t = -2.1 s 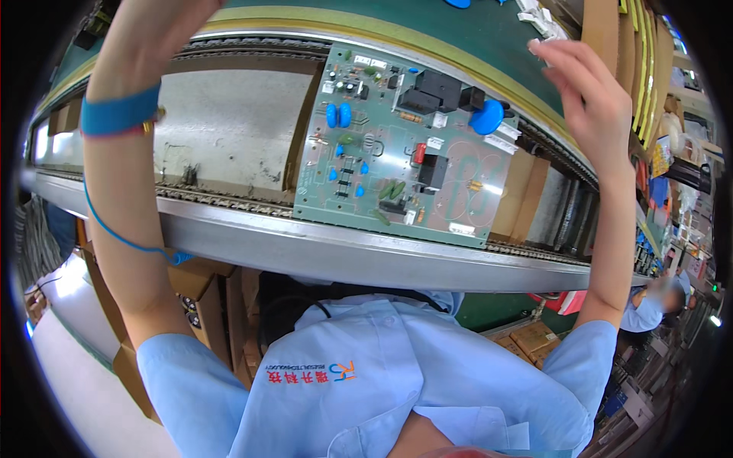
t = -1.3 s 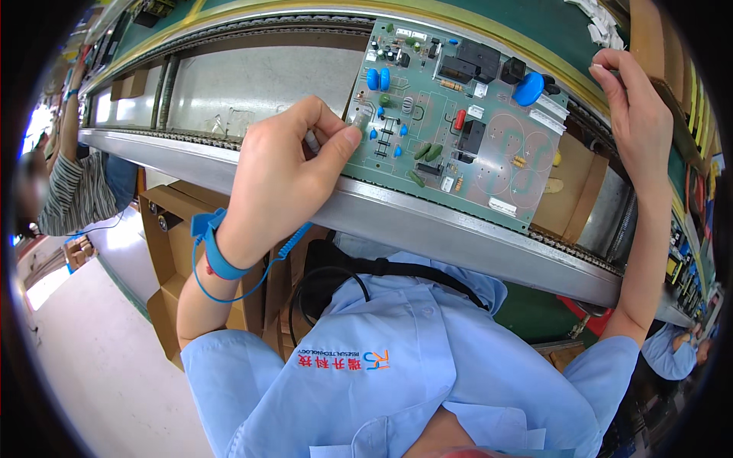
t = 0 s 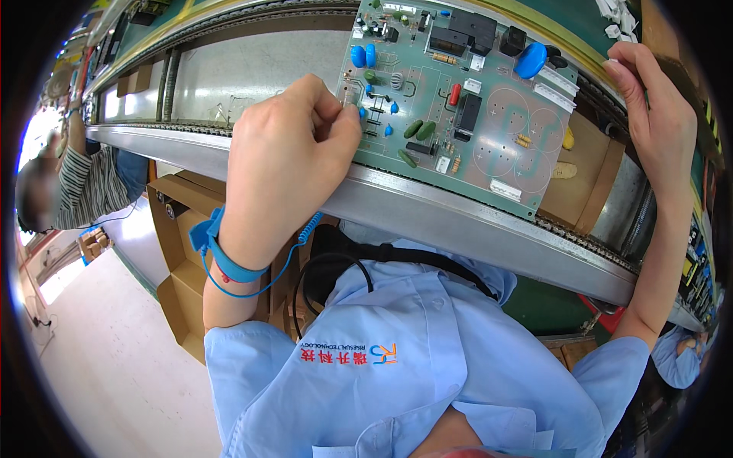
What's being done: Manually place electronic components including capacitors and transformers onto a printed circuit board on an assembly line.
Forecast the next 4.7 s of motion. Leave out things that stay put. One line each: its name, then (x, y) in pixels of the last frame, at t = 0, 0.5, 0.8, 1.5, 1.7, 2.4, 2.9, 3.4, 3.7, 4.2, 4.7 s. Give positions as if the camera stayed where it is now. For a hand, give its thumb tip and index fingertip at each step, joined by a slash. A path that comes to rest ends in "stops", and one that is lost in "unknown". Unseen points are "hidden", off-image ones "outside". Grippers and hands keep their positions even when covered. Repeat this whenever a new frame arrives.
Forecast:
grey cylindrical resistor: (349, 97) (350, 95) (353, 96) (286, 119) stops
grey cylindrical resistor: hidden (301, 121) (303, 120) (224, 88) hidden hidden hidden hidden (353, 131) hidden hidden
small white box capacitor: (613, 63) (614, 43) (614, 31) (410, 114) (408, 119) (401, 123) stops
left hand: (346, 113)/(325, 122) (345, 111)/(324, 119) (347, 116)/(325, 117) (237, 97)/(231, 66) (267, 62)/(271, 47) (275, 80)/(278, 67) (276, 78)/(278, 65) (287, 86)/(297, 62) (333, 136)/(346, 119) (346, 145)/(356, 128) (344, 155)/(366, 138)
right hand: (615, 68)/(615, 51) (636, 89)/(620, 63) (649, 110)/(635, 85) (450, 104)/(428, 91) (449, 112)/(430, 101) (441, 116)/(432, 110) (442, 119)/(431, 110) (450, 117)/(434, 92) (505, 156)/(493, 120) (541, 181)/(532, 153) (525, 180)/(519, 162)

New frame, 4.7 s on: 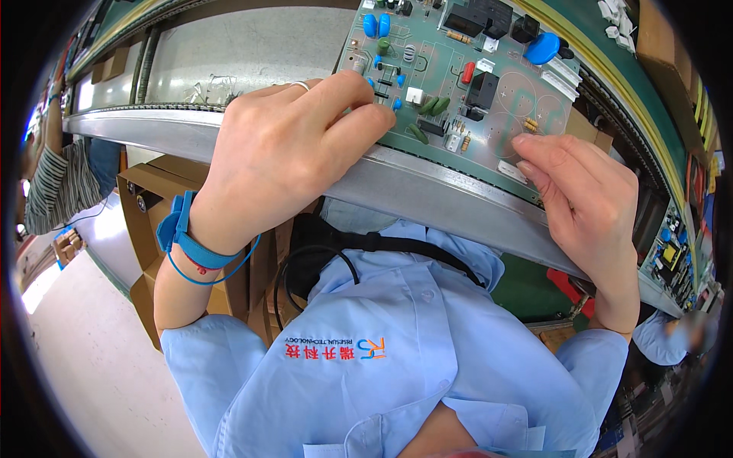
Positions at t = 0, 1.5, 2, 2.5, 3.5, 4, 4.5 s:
yellow and black transformer: hidden hidden (515, 69) (512, 75) (478, 78) (475, 84) (473, 74)
left hand: (345, 133)/(372, 115) (323, 133)/(343, 106) (339, 164)/(356, 132) (345, 172)/(354, 141) (341, 170)/(355, 135) (340, 167)/(357, 134) unknown

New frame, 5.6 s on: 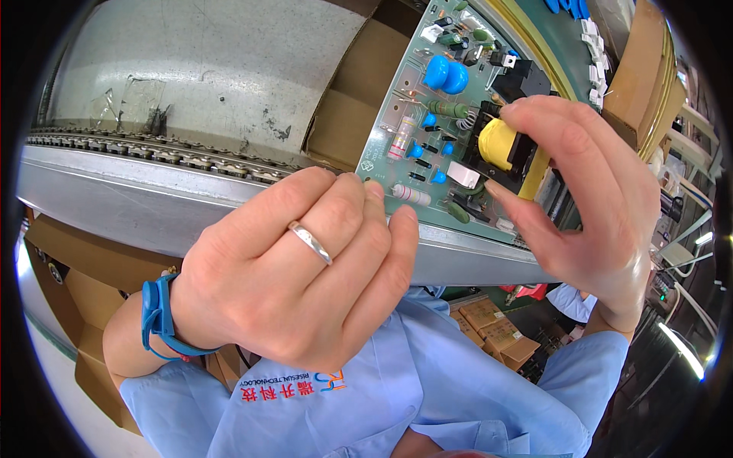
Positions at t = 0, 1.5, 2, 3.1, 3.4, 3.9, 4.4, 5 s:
yellow and black transformer: (506, 149) (516, 153) (525, 155) stops
large black cylindrical capacitor: hidden hidden hidden (112, 244) (85, 321) (510, 336) (561, 161) (560, 183)
large black cylindrical capacitor: hidden hidden hidden hidden (116, 341) (266, 346) (447, 307) (483, 326)
large black cylindrical capacitor: hidden hidden hidden hidden (142, 360) (479, 376) (412, 336) (438, 356)
left hand: (354, 245)/(389, 207) (359, 245)/(361, 231) (60, 208)/(38, 211) (118, 254)/(92, 235) (110, 354)/(70, 310) (473, 353)/(496, 301) (432, 291)/(441, 275) (454, 304)/(472, 284)
right hand: (512, 184)/(516, 117) (539, 156)/(526, 95) (558, 188)/(575, 141) (549, 202)/(556, 169) (560, 234)/(582, 198) (483, 347)/(508, 295) (553, 170)/(567, 136) (522, 292)/(554, 256)

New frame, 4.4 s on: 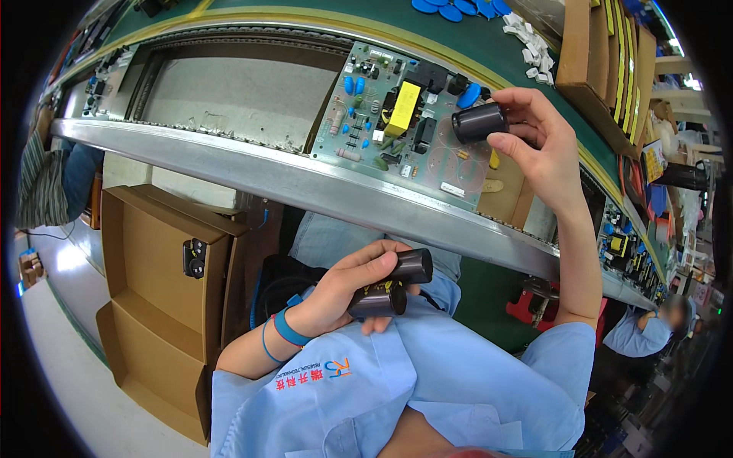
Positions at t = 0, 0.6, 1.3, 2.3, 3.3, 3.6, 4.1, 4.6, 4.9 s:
large black cylindrical capacitor: (480, 121) (460, 127) stops
large black cylindrical capacitor: (403, 267) (416, 260) (497, 142) stops
large black cylindrical capacitor: (377, 300) (383, 301) (406, 290) (418, 280) (456, 168) (456, 167) (453, 161) stops
large black cylindrical capacitor: (190, 259) (190, 259) (190, 259) (190, 259) (188, 276) (164, 256) (410, 271) (526, 240) (515, 187)
left hand: (391, 254)/(414, 254) (380, 233)/(432, 251) (422, 316)/(442, 253) (394, 239)/(437, 237) (201, 294)/(186, 259) (176, 270)/(148, 232) (369, 246)/(408, 241) (394, 252)/(401, 214) (321, 169)/(307, 134)
right hand: (490, 139)/(489, 104) (472, 244)/(468, 182) (514, 159)/(514, 124) (442, 303)/(426, 291) (471, 187)/(469, 150) (470, 188)/(467, 148) (428, 295)/(427, 238) (504, 281)/(517, 219) (503, 216)/(507, 185)

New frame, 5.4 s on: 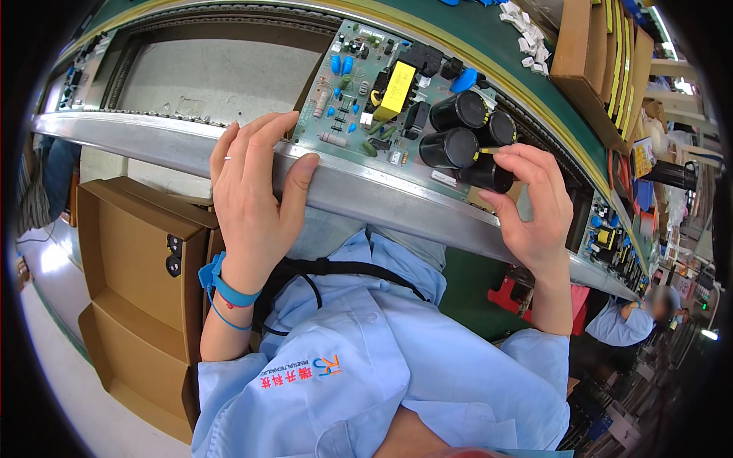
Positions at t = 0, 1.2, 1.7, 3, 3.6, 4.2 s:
green circuit board: (82, 76) (82, 76) (82, 76) (104, 81) (306, 82) (394, 113)
blue disc varistor: hidden hidden hidden hidden outside (473, 46)
left hand: (310, 153)/(293, 117) (481, 202)/(483, 155) outside (57, 115)/(66, 114) (215, 100)/(202, 100) (332, 44)/(299, 35)
right hand: (492, 189)/(502, 158) (508, 222)/(498, 194) (533, 214)/(527, 204) (544, 218)/(540, 205) outside (495, 50)/(488, 40)

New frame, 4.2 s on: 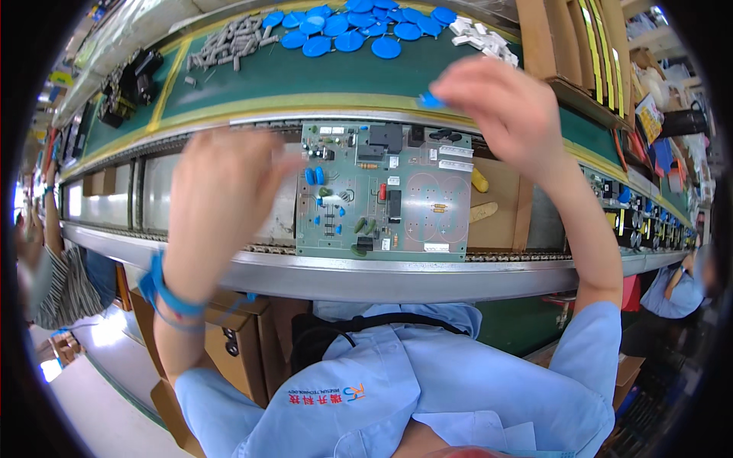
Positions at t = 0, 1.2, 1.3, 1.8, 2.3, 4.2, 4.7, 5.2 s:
blue disc varistor: (432, 101) (432, 147) stops
small white box capacitor: hidden hidden hidden (504, 81) (501, 113) (401, 203) (395, 210) (386, 220)
left hand: (296, 157)/(267, 155) (293, 31)/(282, 6) (265, 39)/(252, 21) (262, 39)/(251, 31) (244, 32)/(242, 26) unknown
right hand: (454, 97)/(443, 90) (462, 160)/(450, 150) (461, 160)/(450, 151) (511, 85)/(496, 73) (491, 117)/(472, 97) (376, 210)/(381, 205) (378, 219)/(370, 208) (527, 41)/(525, 22)

